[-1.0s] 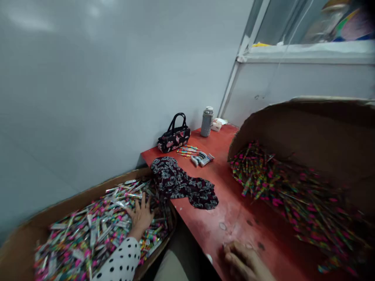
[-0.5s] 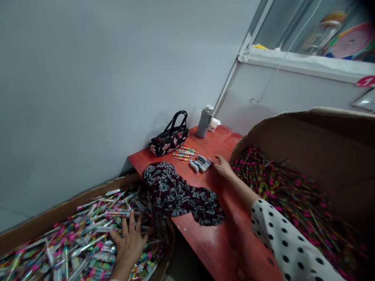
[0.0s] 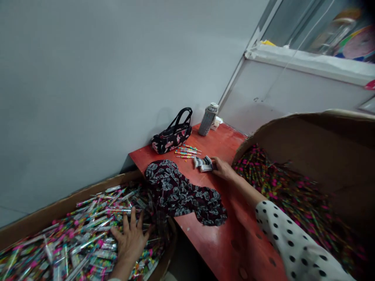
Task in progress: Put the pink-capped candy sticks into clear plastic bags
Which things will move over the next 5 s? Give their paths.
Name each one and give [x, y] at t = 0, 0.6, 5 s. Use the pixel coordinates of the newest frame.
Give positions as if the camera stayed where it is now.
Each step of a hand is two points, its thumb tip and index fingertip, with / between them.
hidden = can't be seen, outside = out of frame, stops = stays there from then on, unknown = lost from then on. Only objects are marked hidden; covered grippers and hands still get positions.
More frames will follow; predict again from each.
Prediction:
left hand: [149, 225]/[146, 212] [200, 195]/[207, 187] unknown
right hand: [214, 171]/[210, 159] [218, 176]/[215, 170] unknown

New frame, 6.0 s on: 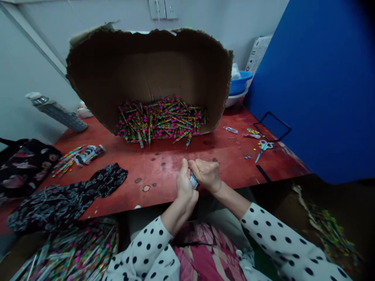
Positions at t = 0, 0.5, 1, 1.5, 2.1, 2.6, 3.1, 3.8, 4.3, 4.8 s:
stack of clear plastic bags: [193, 182] [188, 178] [200, 177] [193, 172] [201, 173] [193, 172] [198, 176] [191, 180] [181, 186] [188, 187]
left hand: [185, 158]/[189, 170] [186, 156]/[188, 174] [188, 155]/[193, 166] [191, 152]/[193, 167] [191, 154]/[197, 160] unknown
right hand: [189, 168]/[193, 176] [187, 177]/[192, 184] [192, 167]/[197, 176] [193, 168]/[197, 175] [195, 163]/[198, 173] [195, 167]/[199, 176] [194, 168]/[199, 178] [189, 190]/[190, 167] [201, 199]/[194, 181] [188, 198]/[184, 179]

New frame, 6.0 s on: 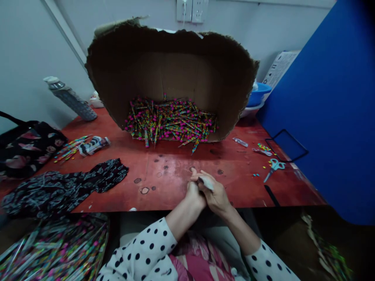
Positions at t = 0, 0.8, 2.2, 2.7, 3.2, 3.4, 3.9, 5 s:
stack of clear plastic bags: [204, 183] [205, 182] [188, 184] [188, 187] [188, 174] [185, 176] [176, 174] [172, 176]
right hand: [201, 184]/[195, 178] [208, 176]/[209, 178] [188, 183]/[191, 191] [189, 179]/[191, 187] [199, 165]/[195, 173] [197, 170]/[190, 174] [181, 177]/[183, 182] [174, 180]/[180, 185]

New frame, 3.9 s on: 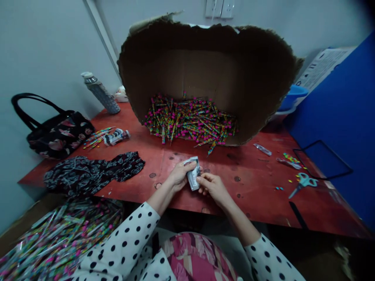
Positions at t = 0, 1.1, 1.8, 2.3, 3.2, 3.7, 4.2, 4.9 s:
stack of clear plastic bags: [193, 173] [186, 175] [181, 173] [179, 172] [174, 172] stops
pink-capped candy stick: hidden hidden [212, 145] [194, 164] [194, 159] [199, 164] [196, 186] [197, 186]
left hand: [197, 163]/[198, 165] [190, 171]/[186, 154] [187, 177]/[187, 167] [186, 174]/[189, 174] unknown
right hand: [197, 177]/[198, 183] [188, 179]/[193, 184] [209, 149]/[214, 151] [189, 168]/[194, 172] [186, 169]/[192, 166] [195, 170]/[197, 172] [200, 195]/[196, 189] [202, 195]/[197, 188]

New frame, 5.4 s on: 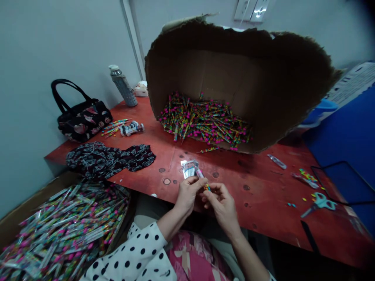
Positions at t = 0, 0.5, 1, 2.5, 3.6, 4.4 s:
pink-capped candy stick: [209, 150] [209, 150] [206, 151] [202, 186] [204, 184] [184, 173]
clear plastic bag: hidden hidden hidden [192, 177] [200, 176] [181, 171]
left hand: [206, 179]/[203, 184] [204, 184]/[201, 187] [79, 198]/[112, 183] [191, 170]/[191, 174] [204, 179]/[202, 182] [186, 177]/[185, 181]
right hand: [207, 192]/[209, 189] [204, 193]/[208, 192] [208, 156]/[206, 152] [207, 196]/[204, 190] [207, 191]/[208, 185] [197, 187]/[199, 184]

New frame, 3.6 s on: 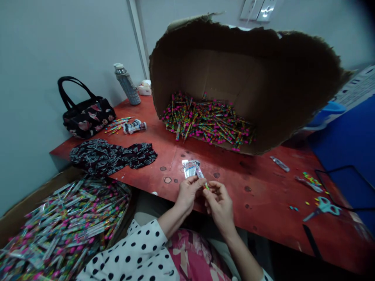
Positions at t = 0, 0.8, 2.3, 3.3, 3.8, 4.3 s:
pink-capped candy stick: [204, 183] [185, 172] hidden hidden hidden hidden
clear plastic bag: [200, 176] [182, 170] hidden hidden hidden hidden
bunch of pink-capped candy sticks: hidden hidden [223, 159] [229, 156] [233, 156] [236, 156]
clear plastic bag: hidden hidden hidden [195, 177] [186, 163] [186, 163]
left hand: [205, 178]/[202, 181] [186, 176]/[186, 180] [194, 174]/[197, 171] [202, 179]/[200, 182] [191, 172]/[191, 174] [187, 170]/[188, 171]
right hand: [207, 190]/[209, 185] [198, 187]/[200, 184] [224, 159]/[220, 157] [221, 159]/[226, 159] unknown

